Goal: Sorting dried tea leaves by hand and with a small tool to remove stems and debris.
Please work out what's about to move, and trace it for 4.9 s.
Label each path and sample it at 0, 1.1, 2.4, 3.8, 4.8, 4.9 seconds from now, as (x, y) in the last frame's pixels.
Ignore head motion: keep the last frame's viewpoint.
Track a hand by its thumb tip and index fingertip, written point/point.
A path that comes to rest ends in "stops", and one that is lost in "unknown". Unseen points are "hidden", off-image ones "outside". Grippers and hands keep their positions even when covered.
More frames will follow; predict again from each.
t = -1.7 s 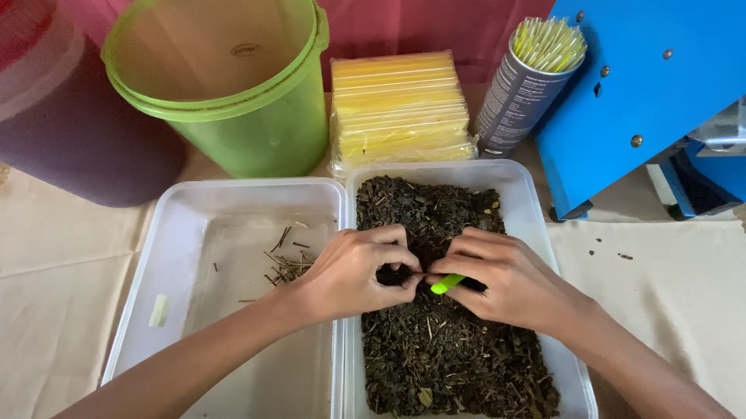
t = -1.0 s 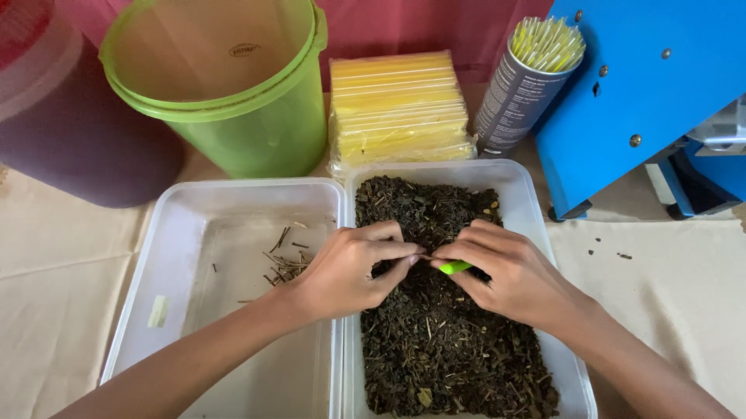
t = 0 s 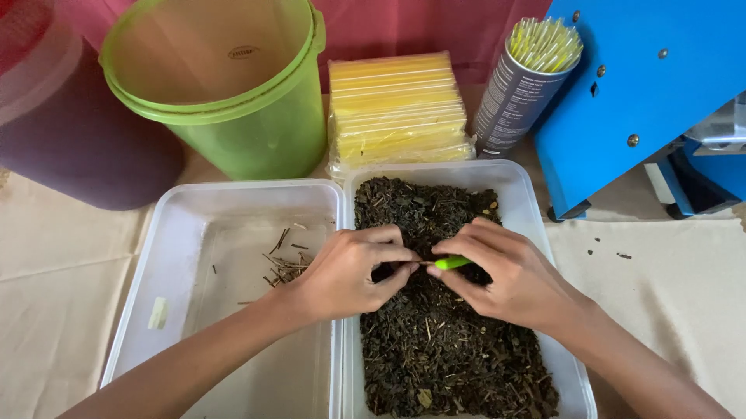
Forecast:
green plastic spoon: (453, 263) (477, 262) (492, 205) (453, 242) (447, 279) (447, 279)
small bunch of brown tea stems: (424, 263) (426, 262) (425, 264) (422, 264) (311, 289) (290, 296)
left hand: (407, 268)/(418, 267) (408, 264)/(419, 263) (411, 268)/(410, 271) (411, 268)/(411, 272) (296, 299)/(304, 295) (283, 305)/(299, 273)
right hand: (438, 266)/(434, 258) (460, 233)/(458, 245) (508, 199)/(496, 200) (437, 273)/(430, 271) (324, 294)/(341, 285) (305, 303)/(317, 282)

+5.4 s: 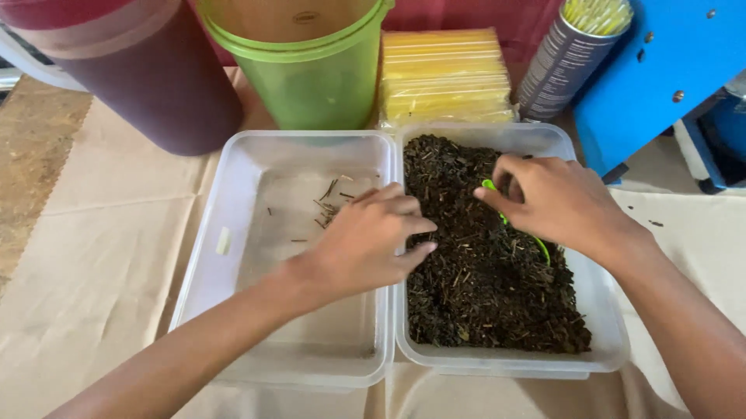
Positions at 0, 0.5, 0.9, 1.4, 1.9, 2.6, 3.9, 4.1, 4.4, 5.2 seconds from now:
green plastic spoon: (513, 221) (528, 207) (540, 144) (546, 226) (538, 192) (505, 262) (529, 176) (541, 165) (549, 156) (556, 142)
small bunch of brown tea stems: hidden hidden (466, 169) (457, 176) (451, 170) (452, 171) (462, 167) (465, 165) (467, 167) (461, 187)
left hand: (433, 249)/(431, 230) (463, 206)/(461, 206) (455, 168)/(448, 187) (450, 174)/(441, 191) (444, 167)/(435, 186) (447, 167)/(441, 185) (456, 162)/(451, 178) (456, 167)/(452, 180) (460, 170)/(457, 178) (459, 187)/(454, 195)
right hand: (476, 193)/(505, 195) (504, 202)/(508, 184) (538, 152)/(524, 144) (512, 228)/(504, 200) (509, 177)/(513, 187) (474, 274)/(481, 283) (508, 171)/(505, 122) (532, 147)/(530, 103) (519, 150)/(552, 88) (538, 145)/(522, 129)

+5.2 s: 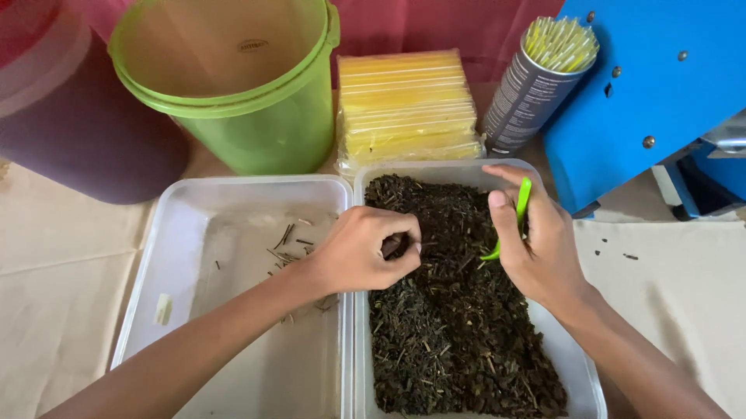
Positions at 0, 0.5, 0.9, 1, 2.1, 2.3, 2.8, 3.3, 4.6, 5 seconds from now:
green plastic spoon: (515, 221) (495, 194) (491, 200) (490, 202) (487, 213) (483, 208) (485, 199) (483, 213) (477, 224) (483, 229)
left hand: (420, 244)/(415, 253) (423, 244)/(414, 250) (420, 243)/(410, 253) (420, 243)/(411, 252) (416, 242)/(401, 259) stops
right hand: (501, 203)/(484, 181) (499, 193)/(478, 175) (485, 195)/(472, 180) (484, 194)/(471, 181) (473, 209)/(467, 199) (467, 215)/(460, 202) (502, 192)/(489, 185) (481, 210)/(463, 194) (469, 227)/(452, 194) (469, 218)/(458, 187)

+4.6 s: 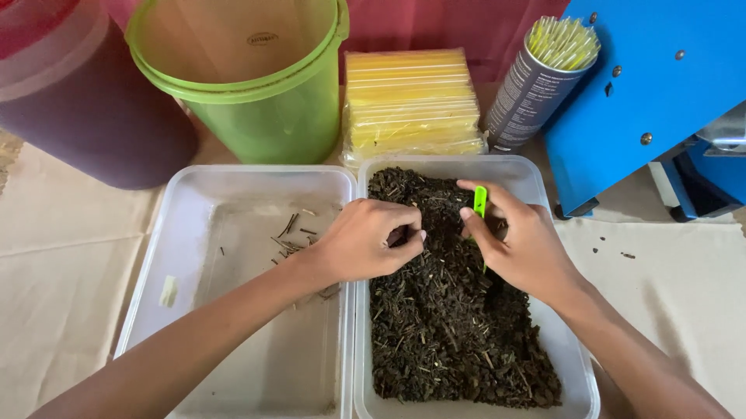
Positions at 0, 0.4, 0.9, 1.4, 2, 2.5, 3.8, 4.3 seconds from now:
green plastic spoon: (479, 215) (485, 221) (494, 204) (480, 211) stops
right hand: (471, 218)/(455, 186) (472, 209)/(462, 179) (493, 187)/(486, 178) (467, 208)/(463, 177) (463, 243)/(470, 245) (449, 238)/(444, 223) (452, 239)/(440, 228) (450, 302)/(419, 275)

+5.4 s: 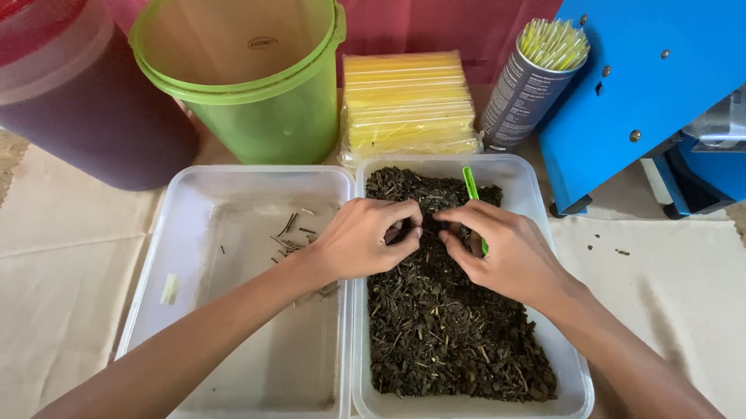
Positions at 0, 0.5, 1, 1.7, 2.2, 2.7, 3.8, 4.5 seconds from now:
right hand: (446, 235)/(435, 222) (440, 253)/(437, 245) (446, 253)/(448, 252) (454, 220)/(447, 212) (448, 234)/(443, 228) (450, 235)/(444, 232) (439, 247)/(436, 247) (439, 238)/(435, 238)

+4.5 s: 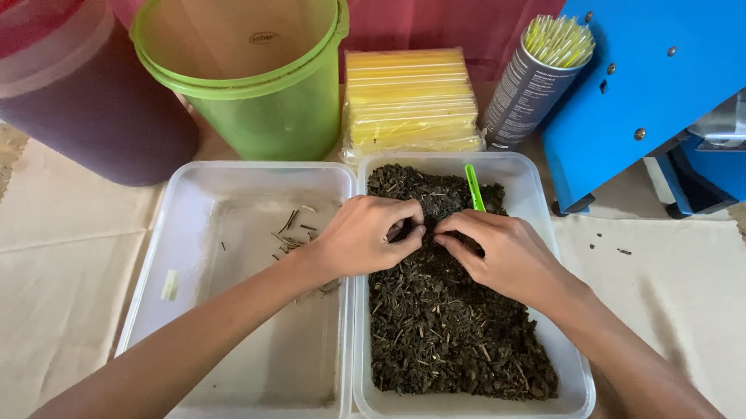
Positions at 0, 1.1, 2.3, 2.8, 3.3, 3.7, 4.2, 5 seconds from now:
small bunch of brown tea stems: (423, 227) (423, 227) (423, 227) (428, 230) (432, 226) (437, 230) (424, 221) (341, 236)
left hand: (420, 229)/(411, 237) (420, 227)/(411, 236) (420, 228)/(411, 237) (421, 231)/(417, 236) (419, 233)/(429, 231) (425, 225)/(433, 225) (415, 219)/(417, 212) (335, 247)/(339, 242)
right hand: (442, 235)/(437, 236) (441, 243)/(437, 244) (442, 251)/(438, 249) (447, 235)/(438, 234) (449, 232)/(438, 231) (449, 235)/(439, 228) (432, 229)/(422, 217) (351, 238)/(350, 228)

